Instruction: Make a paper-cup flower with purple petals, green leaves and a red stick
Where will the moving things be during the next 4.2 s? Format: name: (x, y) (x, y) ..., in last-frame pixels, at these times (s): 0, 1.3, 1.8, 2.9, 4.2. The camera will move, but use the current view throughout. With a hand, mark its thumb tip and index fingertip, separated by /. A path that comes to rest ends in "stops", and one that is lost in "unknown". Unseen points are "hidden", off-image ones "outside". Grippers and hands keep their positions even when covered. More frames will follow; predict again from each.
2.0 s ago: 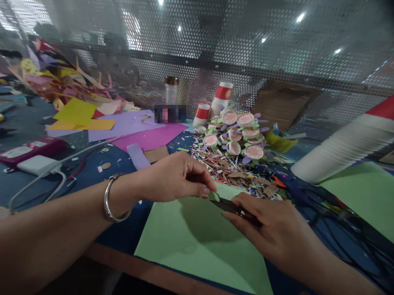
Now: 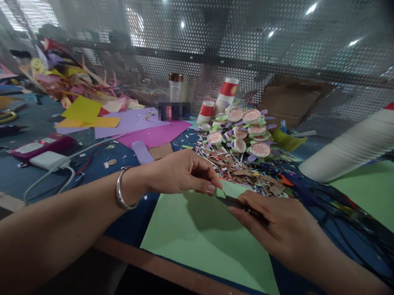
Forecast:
dark metal scissors: (243, 206) (243, 207) (242, 206) (253, 187) (255, 199)
small folded green paper piece: (220, 193) (220, 193) (220, 193) (225, 181) (237, 188)
left hand: (217, 192)/(223, 193) (217, 192)/(222, 192) (217, 191)/(222, 192) (224, 182)/(218, 176) (240, 185)/(227, 184)
right hand: (231, 209)/(247, 222) (232, 210)/(246, 220) (230, 209)/(247, 220) (242, 187)/(247, 197) (244, 200)/(237, 194)

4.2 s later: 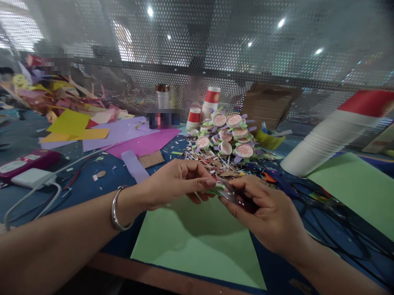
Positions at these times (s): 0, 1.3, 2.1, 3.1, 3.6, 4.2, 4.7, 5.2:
dark metal scissors: (237, 198) (228, 187) (227, 189) (226, 189) (234, 195) (236, 196) (235, 197) (235, 203)
small folded green paper piece: (219, 189) (211, 177) (215, 184) (214, 187) (208, 197) (208, 193) (209, 187) (213, 193)
left hand: (220, 187)/(211, 186) (202, 172)/(207, 174) (204, 178)/(212, 182) (201, 179)/(211, 185) (204, 193)/(208, 189) (206, 188)/(207, 188) (206, 182)/(205, 181) (212, 188)/(210, 186)
right hand: (227, 200)/(221, 195) (224, 189)/(225, 199) (223, 192)/(228, 207) (222, 193)/(237, 212) (225, 197)/(235, 201) (229, 199)/(232, 194) (233, 206)/(234, 195) (216, 200)/(215, 187)

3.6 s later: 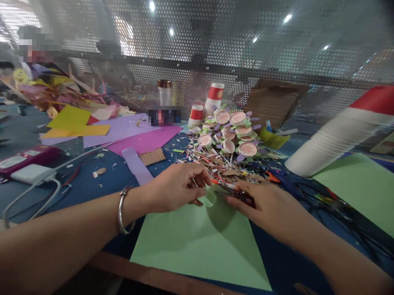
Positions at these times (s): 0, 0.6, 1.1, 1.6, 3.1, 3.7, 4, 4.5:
dark metal scissors: (236, 194) (239, 195) (237, 197) (238, 203) (240, 199) (243, 200) (244, 205) (237, 203)
small folded green paper piece: (210, 196) (210, 192) (211, 187) (215, 193) (219, 192) (220, 195) (217, 200) (225, 196)
left hand: (206, 192)/(210, 188) (208, 187)/(209, 187) (208, 181)/(207, 180) (214, 188)/(212, 185) (220, 192)/(211, 189) (211, 197)/(214, 198) (205, 201)/(210, 205) (196, 177)/(188, 175)
right hand: (227, 197)/(237, 200) (231, 199)/(235, 193) (236, 205)/(236, 194) (219, 200)/(218, 186) (222, 197)/(218, 189) (221, 197)/(218, 198) (219, 200)/(220, 207) (225, 193)/(228, 200)

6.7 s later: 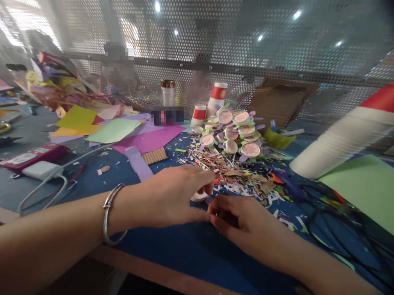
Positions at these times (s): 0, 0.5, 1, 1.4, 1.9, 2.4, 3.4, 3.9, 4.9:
dark metal scissors: (227, 217) (237, 203) (237, 192) (239, 204) (234, 201) (240, 207) (246, 209) stops
white paper cup base with purple petals: (199, 196) (198, 187) (210, 185) (217, 175) (192, 150) (185, 146) (189, 167) (183, 192) (182, 191)
orange-red marker pen: (197, 177) (197, 177) (197, 177) (197, 177) (197, 177) (197, 177) (211, 185) (207, 172) (205, 170)
left hand: (208, 215)/(207, 197) (197, 195)/(206, 180) (207, 190)/(222, 178) (213, 183)/(203, 159) (193, 151)/(192, 151) (185, 144)/(186, 146) (192, 161)/(187, 155) (188, 180)/(180, 180) (177, 196)/(183, 176)
right hand: (213, 218)/(211, 224) (217, 195)/(214, 200) (219, 186)/(219, 188) (225, 179)/(223, 181) (221, 182)/(221, 187) (236, 207)/(239, 211) (212, 184)/(210, 183) (220, 171)/(220, 170) (214, 171)/(211, 169)

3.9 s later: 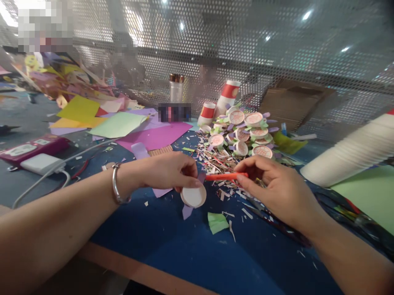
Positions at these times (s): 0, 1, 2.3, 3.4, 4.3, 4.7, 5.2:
orange-red marker pen: (227, 176) (235, 176) (217, 186) (220, 192) (212, 191) (213, 189) (214, 186)
left hand: (202, 183)/(192, 181) (191, 200)/(195, 178) (189, 208)/(192, 188) (189, 205)/(192, 188) (189, 204)/(188, 189) (188, 203)/(188, 190) (187, 201)/(192, 190)
right hand: (237, 175)/(236, 174) (237, 175)/(232, 173) (224, 190)/(217, 185) (227, 194)/(220, 191) (219, 193)/(213, 192) (218, 191)/(212, 189) (221, 187)/(215, 184)

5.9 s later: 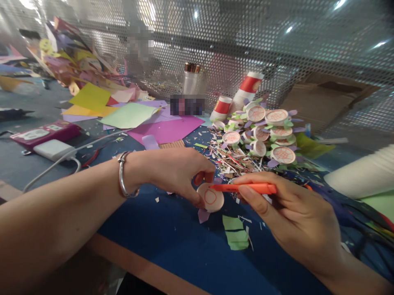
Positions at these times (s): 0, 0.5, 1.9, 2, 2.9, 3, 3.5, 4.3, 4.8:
orange-red marker pen: (243, 188) (240, 187) (250, 196) (252, 197) (254, 197) (251, 197) (247, 197) (238, 193) (237, 187)
right hand: (243, 189)/(236, 184) (238, 190)/(231, 184) (247, 194)/(243, 196) (248, 194)/(244, 197) (249, 192)/(246, 198) (248, 191)/(244, 198) (246, 189)/(243, 202) (242, 185)/(235, 197) (238, 182)/(232, 190)

